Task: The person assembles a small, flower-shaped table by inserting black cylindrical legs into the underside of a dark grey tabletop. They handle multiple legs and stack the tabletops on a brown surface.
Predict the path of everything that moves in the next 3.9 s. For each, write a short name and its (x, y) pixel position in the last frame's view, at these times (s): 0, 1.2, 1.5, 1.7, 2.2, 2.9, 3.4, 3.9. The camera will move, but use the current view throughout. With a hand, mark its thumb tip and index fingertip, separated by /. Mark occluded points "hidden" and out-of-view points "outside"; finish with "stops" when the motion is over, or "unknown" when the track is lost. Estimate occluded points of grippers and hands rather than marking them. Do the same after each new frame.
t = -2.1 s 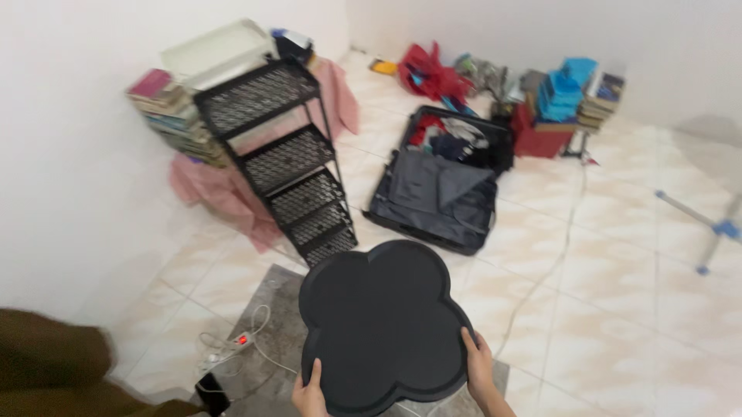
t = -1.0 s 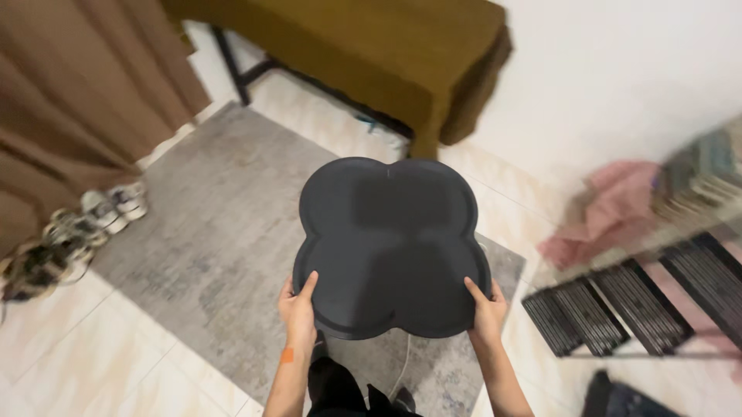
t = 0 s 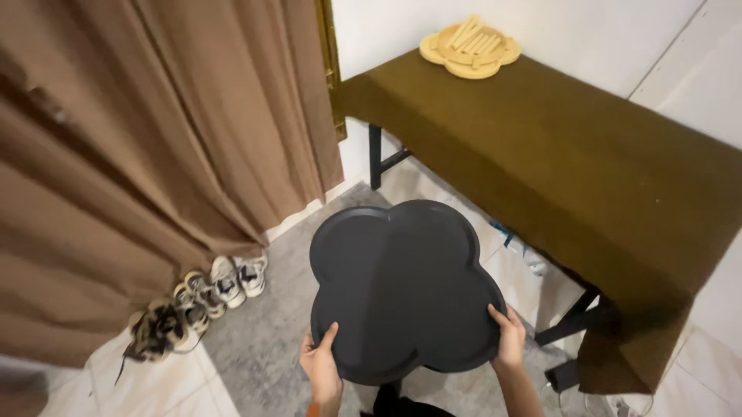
dark grey flower-shaped tabletop: (402, 291) outside outside outside outside (604, 32) (614, 32) (625, 12)
black table base with round shelf: hidden (445, 50) (476, 24) (513, 37) (536, 54) (540, 95) (542, 83) (561, 63)
left hand: (334, 323)/(326, 315) outside outside outside outside outside (656, 52)/(682, 23) (676, 13)/(673, 22)
right hand: (492, 304)/(490, 292) (618, 47)/(600, 44) (660, 15)/(629, 12) (681, 14)/(670, 9) (702, 32)/(698, 25) (646, 102)/(647, 85) (615, 124)/(623, 122) (650, 109)/(649, 109)

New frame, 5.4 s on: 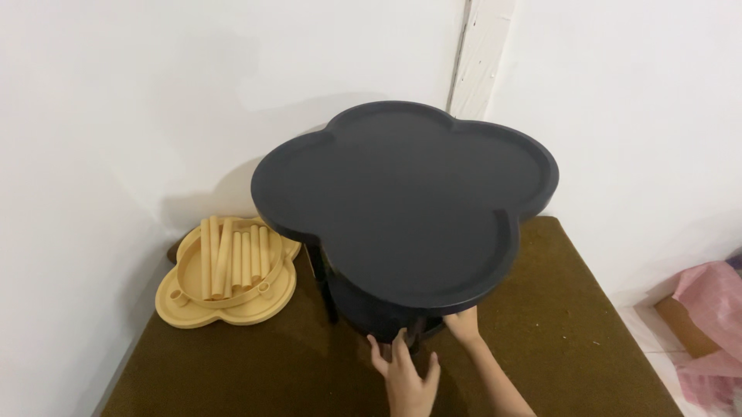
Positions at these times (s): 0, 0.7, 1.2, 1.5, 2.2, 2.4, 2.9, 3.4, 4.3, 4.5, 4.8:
dark grey flower-shaped tabletop: (406, 197) (413, 208) (405, 218) (396, 203) (393, 199) (397, 199) (391, 198) (409, 201) (427, 194) (422, 197) (405, 203)
black table base with round shelf: (380, 310) (390, 311) (384, 323) (381, 315) (373, 314) (371, 315) (359, 315) (387, 312) (401, 302) (399, 305) (380, 307)
black cylindrical leg: hidden hidden hidden hidden hidden hidden hidden hidden (335, 271) (335, 287) (321, 287)
left hand: (436, 357)/(405, 329) (488, 358)/(440, 326) (459, 354)/(427, 333) (462, 372)/(420, 319) (497, 283)/(495, 287) (491, 280)/(491, 300) (425, 316)/(417, 301) (336, 322)/(312, 301) (451, 361)/(436, 338) (452, 366)/(440, 339) (415, 337)/(411, 324)
right hand: (440, 302)/(442, 293) (461, 277)/(469, 268) (473, 282)/(482, 271) (532, 302)/(559, 265) (481, 269)/(487, 281) (490, 262)/(495, 273) (458, 293)/(514, 290) (342, 357)/(353, 335) (475, 298)/(475, 287) (479, 296)/(483, 281) (474, 336)/(544, 321)

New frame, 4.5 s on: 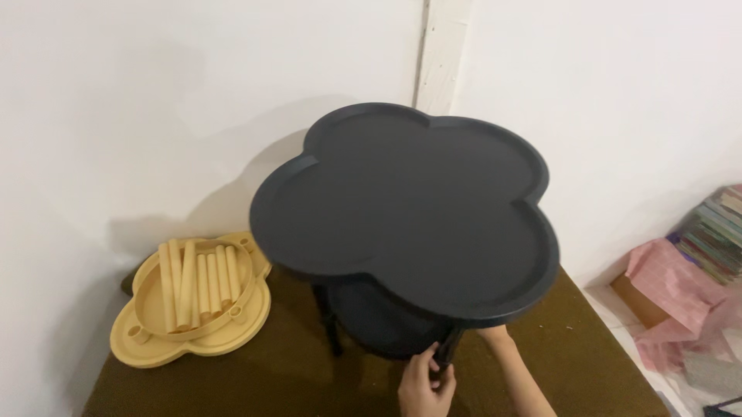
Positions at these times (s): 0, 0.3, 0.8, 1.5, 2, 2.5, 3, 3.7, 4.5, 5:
dark grey flower-shaped tabletop: (408, 206) (402, 209) (394, 206) (399, 197) (405, 201) (396, 198) (420, 199) (420, 204) (411, 200) (240, 287)
black table base with round shelf: (388, 315) (376, 316) (367, 317) (370, 311) (379, 314) (393, 319) (408, 327) (383, 324) (388, 302) (365, 304)
black cylindrical leg: (322, 301) (315, 300) (309, 295) (309, 290) (310, 293) (342, 328) (390, 336) (385, 316) (380, 294) (338, 328)
black cylindrical leg: hidden hidden hidden hidden hidden hidden hidden hidden (309, 242) (286, 236)
left hand: (446, 370)/(433, 345) (412, 343)/(406, 331) (463, 304)/(464, 308) (478, 309)/(474, 298) (328, 317)/(301, 305) (360, 338)/(340, 340) (409, 334)/(367, 313) (420, 289)/(417, 284) (400, 290)/(397, 275) outside
right hand: (464, 301)/(467, 286) (476, 334)/(540, 313) (421, 305)/(452, 293) (453, 271)/(467, 273) (354, 366)/(368, 333) (404, 345)/(413, 342) (434, 342)/(490, 331) (407, 294)/(419, 288) (453, 279)/(470, 263) outside

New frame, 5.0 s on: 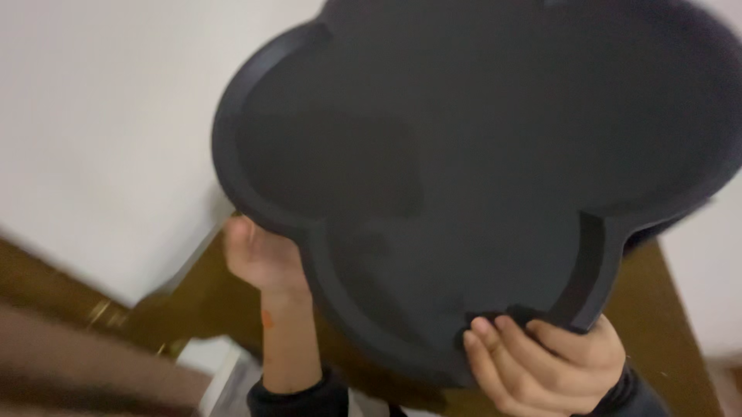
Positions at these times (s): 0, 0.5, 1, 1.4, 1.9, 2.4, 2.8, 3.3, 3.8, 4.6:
dark grey flower-shaped tabletop: (464, 151) (218, 215) (233, 301) (253, 284) (255, 254) (284, 185) (301, 161) stops
black table base with round shelf: (504, 238) (479, 233) stops
black cylindrical leg: (484, 242) (431, 252) stops
black cylindrical leg: (459, 144) (444, 128) stops
left hand: (235, 220)/(274, 184) (124, 336)/(110, 297) (160, 364)/(162, 336) (186, 336)/(191, 314) (192, 306)/(197, 288) (237, 228)/(241, 214) (248, 184)/(238, 178) (244, 176)/(236, 173) (246, 179)/(241, 181) (343, 241)/(345, 236)
right hand: (488, 344)/(470, 340) (301, 337)/(289, 290) (307, 274)/(330, 254) (321, 262)/(338, 245) (313, 236)/(335, 216) (325, 227)/(348, 217) (328, 192)/(351, 179) (332, 194)/(352, 188) (336, 199)/(359, 200) (390, 315)/(401, 315)

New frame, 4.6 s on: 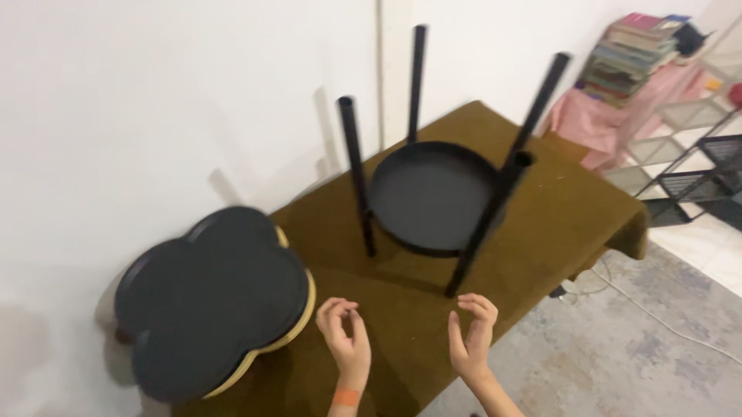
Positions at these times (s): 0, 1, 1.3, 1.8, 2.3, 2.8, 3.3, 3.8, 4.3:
black table base with round shelf: (436, 197) (436, 197) (449, 198) (444, 192) (449, 185) (461, 180) (459, 177) (463, 164) (465, 173)
black cylindrical leg: (496, 208) (496, 208) (473, 228) (471, 219) (475, 209) (467, 200) (484, 213) (410, 219) (364, 305)
left hand: (354, 312)/(353, 308) (498, 260)/(473, 249) (497, 236)/(473, 232) (485, 224)/(489, 237) (488, 214)/(490, 221) (491, 210)/(491, 221) (493, 208)/(495, 219) (437, 246)/(440, 252) (389, 332)/(372, 332)
right hand: (453, 314)/(463, 304) (536, 280)/(546, 242) (502, 250)/(493, 199) (488, 258)/(456, 240) (484, 246)/(460, 232) (492, 250)/(476, 231) (488, 247)/(467, 232) (497, 238)/(466, 223) (421, 346)/(397, 319)

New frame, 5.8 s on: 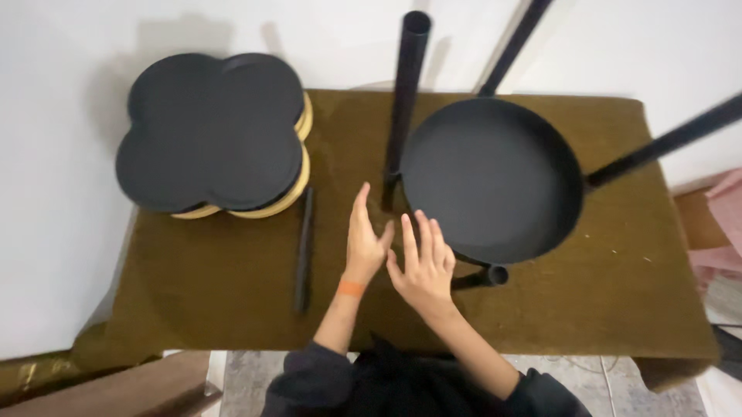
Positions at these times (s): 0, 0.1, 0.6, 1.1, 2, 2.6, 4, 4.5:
black table base with round shelf: (492, 180) (499, 182) (497, 168) (508, 178) (487, 175) (485, 171) (465, 166) (465, 166)
black cylindrical leg: (405, 93) (404, 101) (431, 179) (448, 190) (452, 183) (363, 165) (306, 240) (300, 235)
left hand: (389, 221)/(365, 189) (402, 205)/(381, 176) (428, 240)/(408, 225) (441, 249)/(413, 211) (460, 221)/(450, 234) (407, 217)/(405, 219) (310, 270)/(298, 259) (299, 267)/(300, 265)
right hand: (395, 247)/(406, 217) (408, 248)/(421, 217) (478, 242)/(495, 242) (454, 261)/(478, 234) (424, 236)/(440, 230) (420, 234)/(437, 228) (317, 281)/(318, 256) (310, 283)/(307, 266)

